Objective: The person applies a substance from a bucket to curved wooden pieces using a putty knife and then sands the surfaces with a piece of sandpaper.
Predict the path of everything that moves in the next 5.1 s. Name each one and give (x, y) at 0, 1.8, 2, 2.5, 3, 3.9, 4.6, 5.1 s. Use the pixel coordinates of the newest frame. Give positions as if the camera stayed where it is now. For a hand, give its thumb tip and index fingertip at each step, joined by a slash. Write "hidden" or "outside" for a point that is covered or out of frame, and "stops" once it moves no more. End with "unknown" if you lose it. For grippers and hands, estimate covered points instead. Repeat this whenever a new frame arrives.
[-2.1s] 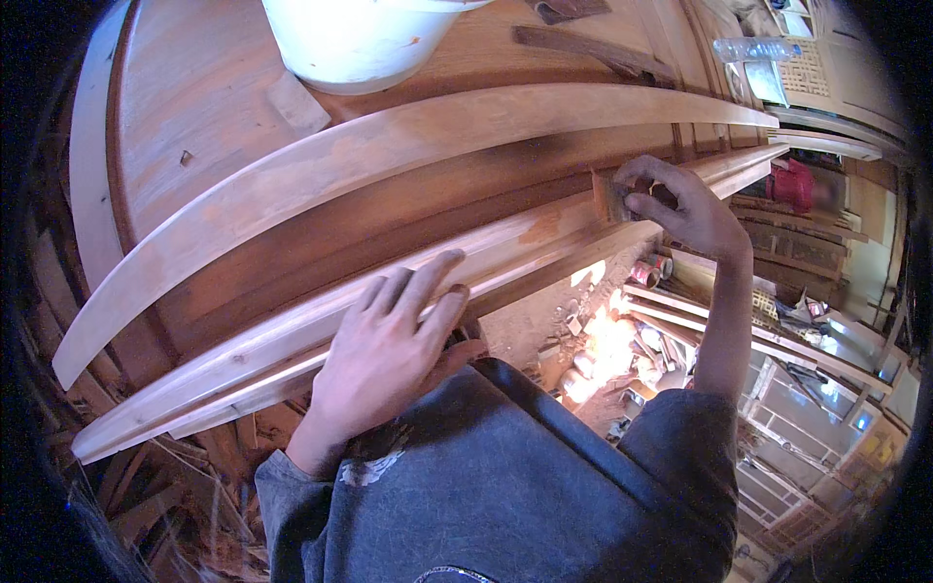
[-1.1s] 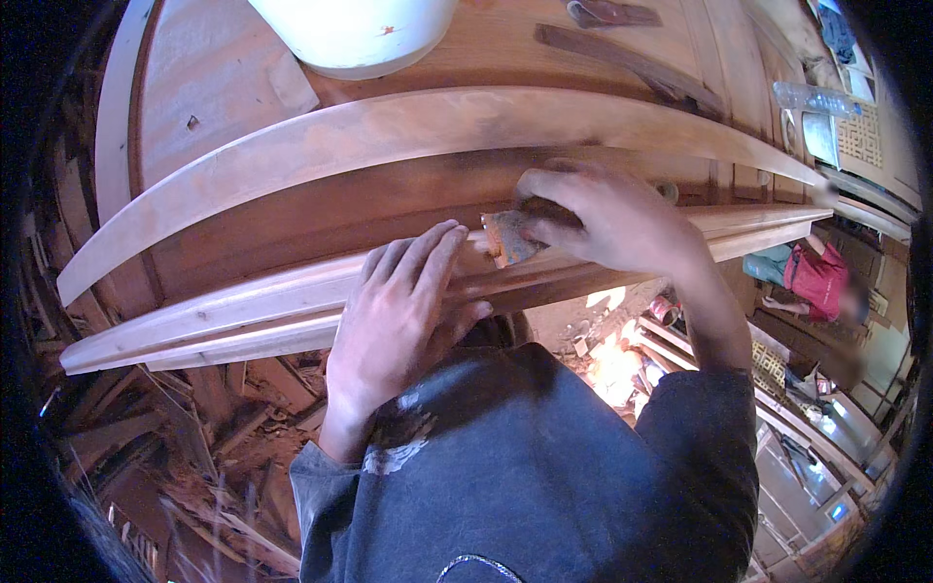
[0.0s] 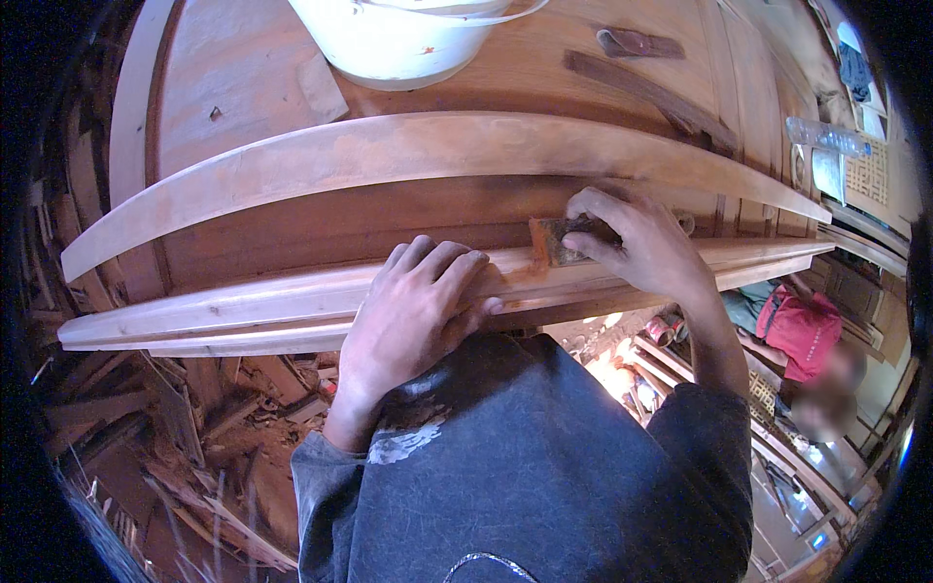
putty knife with orange-stained blade: (573, 239) (525, 310) (521, 305) (539, 305) (575, 309) (618, 281) (634, 269) (597, 262)
left hand: (490, 307)/(478, 257) (456, 342)/(465, 259) (458, 342)/(467, 260) (468, 337)/(466, 262) unknown
right hand: (572, 241)/(580, 214) (508, 343)/(534, 293) (509, 333)/(534, 285) (527, 332)/(551, 282) (568, 343)/(577, 292) (586, 307)/(613, 252) (637, 270)/(636, 255) (602, 286)/(589, 241)

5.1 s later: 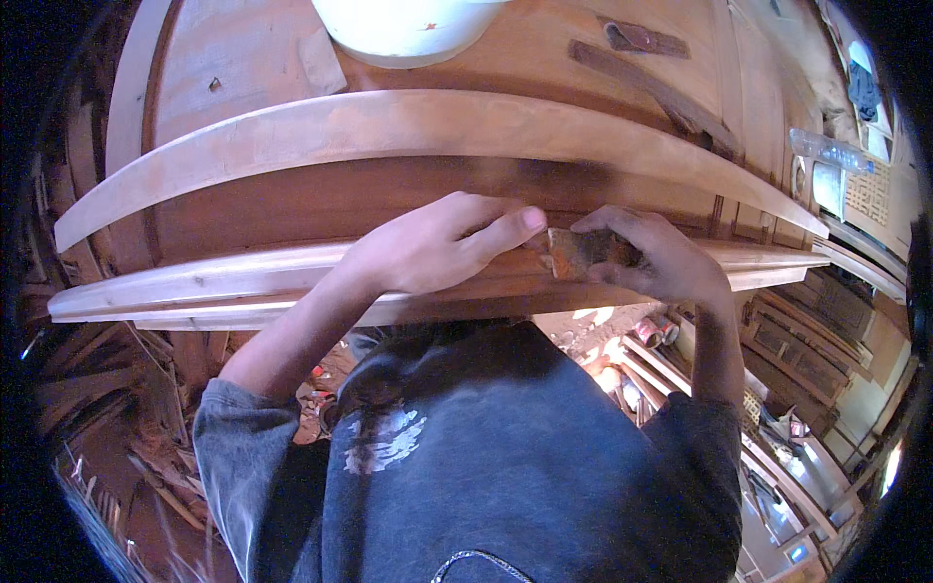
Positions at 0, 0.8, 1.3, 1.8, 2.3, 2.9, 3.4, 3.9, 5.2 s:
putty knife with orange-stained blade: (589, 252) (567, 247) (566, 222) (580, 223) (574, 226) (568, 229) (576, 229) (572, 231) (562, 269)
left hand: (544, 224)/(525, 234) (529, 223)/(506, 231) (480, 222)/(466, 212) (515, 222)/(493, 228) (503, 228)/(483, 230) (503, 230)/(485, 232) (504, 230)/(488, 232) (488, 256)/(476, 230) (488, 369)/(492, 313)
right hand: (592, 276)/(581, 229) (568, 270)/(558, 225) (567, 260)/(551, 206) (584, 241)/(575, 198) (574, 247)/(569, 204) (563, 257)/(566, 209) (571, 251)/(571, 205) (566, 255)/(568, 211) (573, 285)/(561, 251)

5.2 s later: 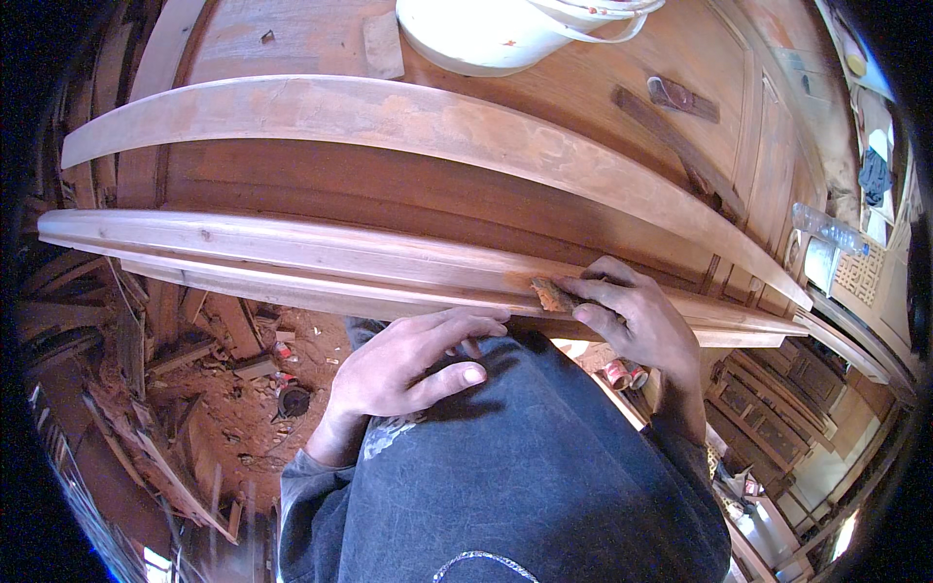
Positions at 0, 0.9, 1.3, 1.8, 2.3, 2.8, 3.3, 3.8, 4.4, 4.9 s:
putty knife with orange-stained blade: (566, 299) (560, 294) (565, 291) (584, 258) (573, 260) (566, 260) (539, 254) (603, 294) (586, 299) (580, 298)
left hand: (487, 381)/(496, 329) (479, 381)/(490, 330) (477, 379)/(486, 328) (472, 375)/(482, 325) (471, 369)/(480, 324) (470, 369)/(479, 325) (472, 371)/(480, 324) (515, 404)/(519, 356) (548, 415)/(554, 360) (509, 344)/(508, 280)
right hand: (574, 315)/(567, 282) (567, 310)/(559, 280) (574, 305)/(563, 273) (581, 278)/(584, 231) (567, 284)/(574, 233) (563, 282)/(571, 233) (538, 275)/(544, 225) (595, 315)/(606, 269) (568, 321)/(588, 279) (569, 315)/(590, 277)

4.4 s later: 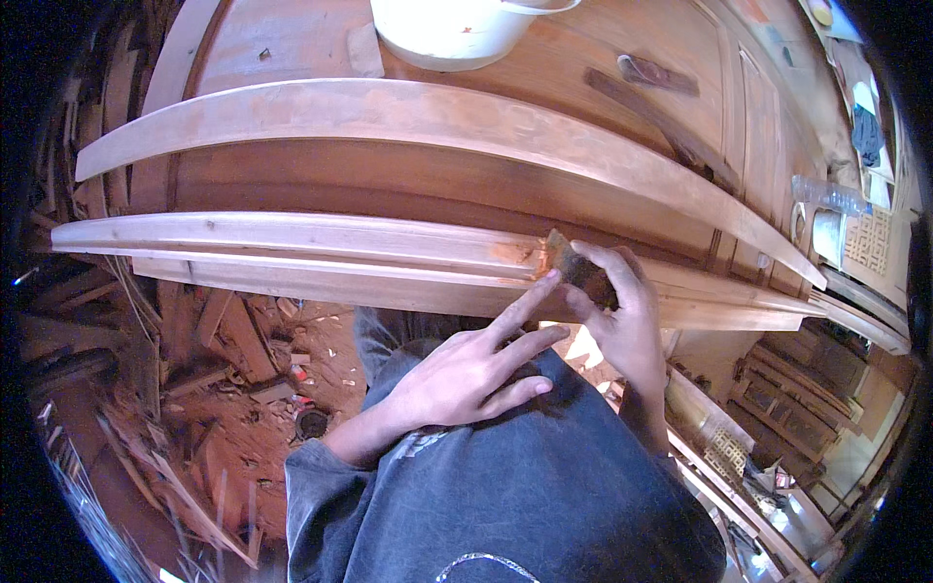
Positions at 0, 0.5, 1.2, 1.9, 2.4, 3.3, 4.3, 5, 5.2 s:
putty knife with orange-stained blade: (579, 268) (573, 268) (593, 296) (663, 310) (652, 309) (602, 325) (570, 297) (558, 293) (557, 293)
left hand: (548, 387)/(551, 330) (505, 321)/(496, 252) (552, 366)/(568, 296) (493, 307)/(501, 245) (510, 346)/(506, 270) (434, 305)/(419, 220) (433, 286)/(448, 214) stops
right hand: (564, 293)/(578, 247) (564, 287)/(581, 246) (586, 317)/(614, 282) (649, 322)/(666, 293) (640, 325)/(658, 294) (610, 332)/(606, 304) (550, 314)/(576, 282) (538, 312)/(567, 281) (536, 311)/(562, 278)

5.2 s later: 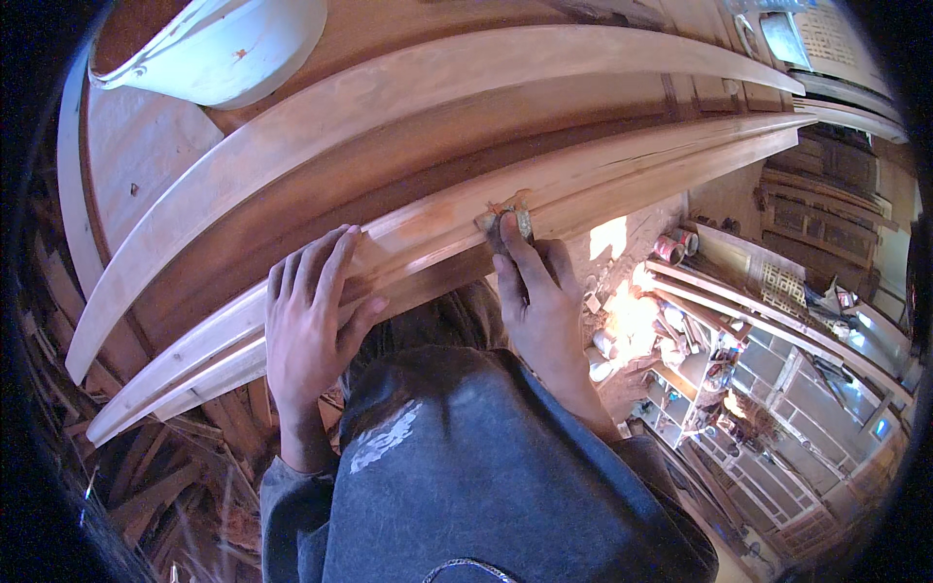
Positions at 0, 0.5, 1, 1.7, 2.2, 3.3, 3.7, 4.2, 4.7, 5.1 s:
putty knife with orange-stained blade: (509, 232) (548, 223) (558, 206) (549, 143) (480, 171) (485, 149) (467, 127) (454, 164) (451, 156) (465, 165)
left hand: (380, 300)/(350, 227) (382, 299)/(353, 228) (384, 296)/(351, 227) (397, 263)/(323, 232) (338, 257)/(303, 237) (326, 251)/(297, 229) (324, 249)/(295, 225) (320, 245)/(294, 219) (323, 238)/(293, 213) (320, 230)/(290, 208)
right hand: (498, 260)/(505, 215) (541, 254)/(544, 204) (568, 229)/(553, 196) (546, 166)/(540, 129) (494, 185)/(461, 164) (488, 184)/(474, 134) (478, 162)/(456, 114) (462, 200)/(441, 149) (454, 185)/(437, 139) (462, 188)/(447, 144)

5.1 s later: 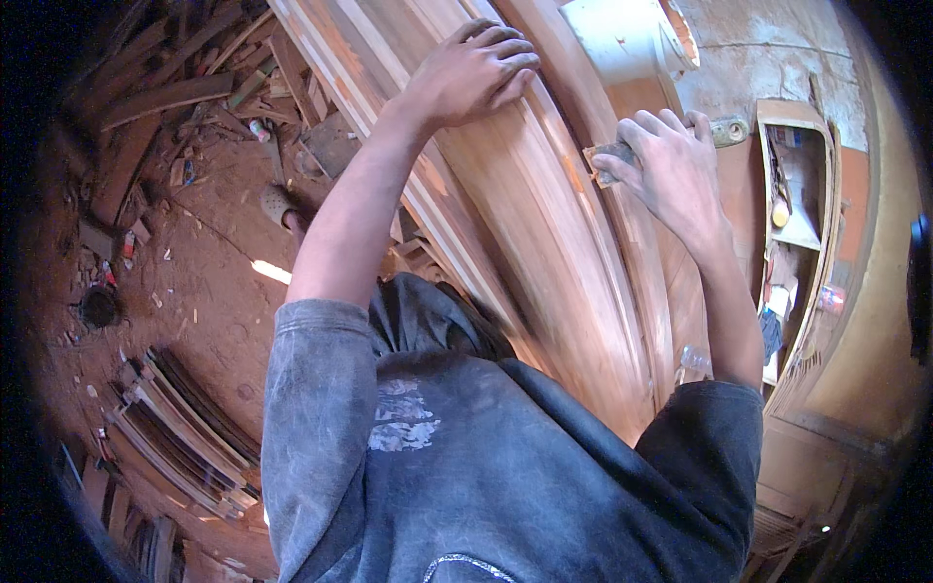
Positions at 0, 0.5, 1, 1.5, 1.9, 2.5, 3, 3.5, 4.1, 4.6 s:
putty knife with orange-stained blade: (622, 156) (606, 182) (612, 187) (632, 196) (609, 188) (642, 219) (615, 205) (596, 194) (635, 203) (625, 217)
right hand: (607, 159)/(631, 143) (589, 184)/(611, 171) (594, 192)/(613, 181) (614, 205)/(635, 194) (585, 195)/(612, 181) (649, 212)/(661, 210) (603, 201)/(618, 199) (578, 201)/(595, 187) (636, 199)/(646, 178) (620, 226)/(629, 199)

